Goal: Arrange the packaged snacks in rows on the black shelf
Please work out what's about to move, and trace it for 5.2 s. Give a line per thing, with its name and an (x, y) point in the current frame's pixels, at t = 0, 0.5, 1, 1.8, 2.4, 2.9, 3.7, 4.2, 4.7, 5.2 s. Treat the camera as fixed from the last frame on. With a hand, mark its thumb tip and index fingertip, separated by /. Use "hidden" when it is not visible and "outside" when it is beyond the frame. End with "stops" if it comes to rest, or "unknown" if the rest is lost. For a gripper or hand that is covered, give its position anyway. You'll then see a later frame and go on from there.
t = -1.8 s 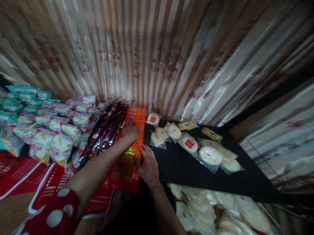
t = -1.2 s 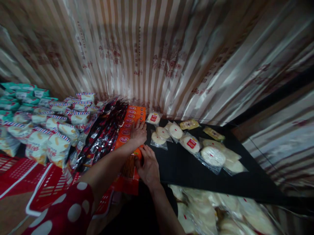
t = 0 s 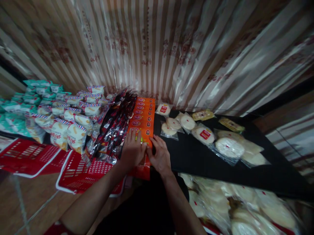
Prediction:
round rice cracker packet: (173, 124) (173, 124) (173, 124) (173, 124) (173, 124) (173, 124) (176, 125) (184, 131) (177, 126) (157, 108)
left hand: (144, 143)/(140, 132) (147, 131)/(141, 123) (147, 132)/(141, 124) (147, 132)/(149, 127) (162, 121)/(164, 115) (161, 119)/(161, 115) (169, 129)/(177, 127) (182, 129)/(185, 123) (171, 127)/(172, 124) (154, 113)/(154, 112)
right hand: (148, 146)/(149, 138) (148, 146)/(149, 138) (149, 148)/(148, 138) (163, 141)/(160, 131) (171, 109)/(171, 111) (165, 106)/(166, 111) (184, 132)/(180, 127) (192, 139)/(189, 130) (187, 124)/(186, 120) (166, 132)/(165, 126)

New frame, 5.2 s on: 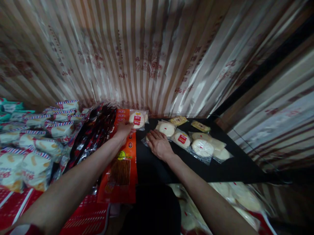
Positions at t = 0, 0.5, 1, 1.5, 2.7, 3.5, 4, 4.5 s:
round rice cracker packet: (137, 119) (144, 123) (145, 119) stops
round rice cracker packet: (149, 141) (149, 141) (149, 141) (149, 141) (161, 146) (155, 141) (150, 132) (145, 124)
left hand: (134, 124)/(135, 124) (142, 128)/(142, 126) (140, 130)/(143, 126) (140, 131)/(142, 125) (153, 148)/(157, 146) (148, 134)/(148, 133) (144, 129)/(143, 128) (140, 127)/(142, 124)
right hand: (148, 142)/(147, 135) (150, 125)/(151, 120) (150, 119)/(150, 119) (147, 119)/(149, 119) (166, 136)/(161, 134) (158, 142)/(155, 141) (154, 132)/(152, 133) (150, 123)/(151, 120)

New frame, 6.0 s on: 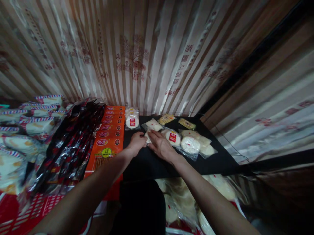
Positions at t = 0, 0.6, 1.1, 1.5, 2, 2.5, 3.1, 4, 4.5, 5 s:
round rice cracker packet: (150, 137) (151, 140) (136, 133) (132, 126) (133, 123) (134, 126) (136, 137) (139, 142) (142, 143) (138, 137)
round rice cracker packet: (154, 125) (154, 125) (154, 125) (154, 125) (154, 125) (149, 126) (156, 161) (158, 170) (170, 164) (174, 155)
left hand: (145, 138)/(145, 133) (143, 128)/(144, 134) (131, 130)/(133, 130) (128, 126)/(130, 126) (130, 128)/(129, 121) (132, 132)/(133, 124) (138, 152)/(141, 142) (145, 150)/(140, 140) (146, 148)/(137, 138) (142, 143)/(133, 133)
right hand: (149, 144)/(148, 133) (154, 140)/(154, 136) (142, 132)/(142, 134) (137, 126)/(137, 126) (137, 126)/(139, 123) (146, 134)/(146, 127) (156, 180)/(151, 162) (163, 183)/(155, 170) (179, 162)/(177, 156) (157, 152)/(155, 144)

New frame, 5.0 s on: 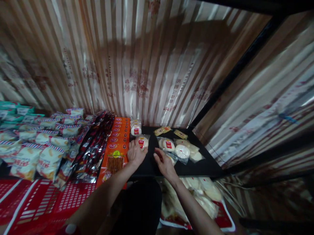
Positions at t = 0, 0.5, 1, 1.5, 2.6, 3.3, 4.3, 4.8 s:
round rice cracker packet: (142, 142) (139, 136) (137, 132) (138, 132) (137, 134) (137, 134) hidden hidden
round rice cracker packet: (170, 159) (170, 159) (170, 159) (170, 159) (167, 164) (148, 148) (137, 138) (137, 138)
left hand: (145, 147)/(138, 139) (139, 143)/(137, 134) (136, 141)/(135, 132) (137, 141)/(135, 132) (161, 166)/(162, 161) (142, 153)/(142, 146) (136, 146)/(137, 139) (139, 150)/(140, 140)
right hand: (156, 153)/(155, 148) (145, 138)/(143, 137) (142, 135)/(142, 133) (143, 136)/(142, 132) (175, 172)/(175, 164) (153, 150)/(152, 148) (141, 140)/(141, 137) (176, 149)/(176, 143)

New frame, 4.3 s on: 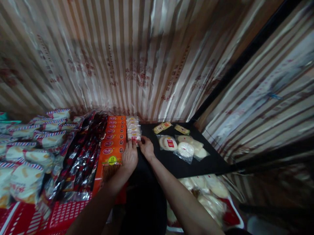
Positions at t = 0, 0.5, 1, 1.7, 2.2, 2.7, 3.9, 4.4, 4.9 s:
round rice cracker packet: (185, 150) (185, 145) (185, 150) (183, 166) (176, 183) (160, 183) (146, 166) (138, 148) (135, 146)
left hand: (134, 149)/(135, 141) (137, 154)/(138, 142) (169, 182)/(174, 174) (184, 198)/(181, 173) (172, 196)/(168, 181) (161, 203)/(157, 186) (136, 168)/(139, 157) (138, 162)/(141, 149) (136, 162)/(138, 149)
right hand: (139, 141)/(140, 138) (180, 149)/(179, 143) (191, 162)/(189, 156) (199, 184)/(194, 171) (186, 202)/(181, 183) (176, 196)/(172, 180) (150, 166)/(147, 162) (141, 147)/(140, 145) (141, 148)/(141, 144)

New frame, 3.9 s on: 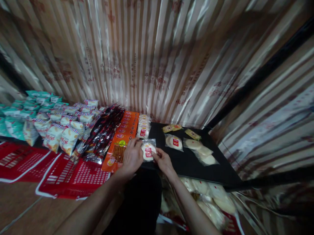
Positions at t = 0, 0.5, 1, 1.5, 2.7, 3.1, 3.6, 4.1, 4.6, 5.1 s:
round rice cracker packet: (148, 151) (144, 138) (143, 137) (142, 138) (142, 138) (142, 138) (142, 138) (142, 138) hidden hidden
round rice cracker packet: (176, 142) (176, 142) (176, 142) (175, 143) (184, 207) (181, 207) (156, 174) (144, 150) (143, 144) (143, 143)
left hand: (140, 149)/(144, 142) (143, 148)/(147, 139) (141, 149)/(145, 140) (150, 156)/(153, 148) (182, 216)/(182, 208) (178, 211)/(178, 203) (151, 178)/(149, 167) (140, 156)/(140, 147) (142, 155)/(143, 144) (142, 156)/(144, 145)
right hand: (152, 151)/(151, 149) (148, 138)/(147, 137) (147, 139)/(148, 136) (176, 151)/(173, 143) (191, 215)/(187, 202) (189, 215)/(185, 204) (160, 176)/(160, 171) (148, 150)/(148, 147) (148, 145)/(148, 142) (149, 145)/(150, 141)

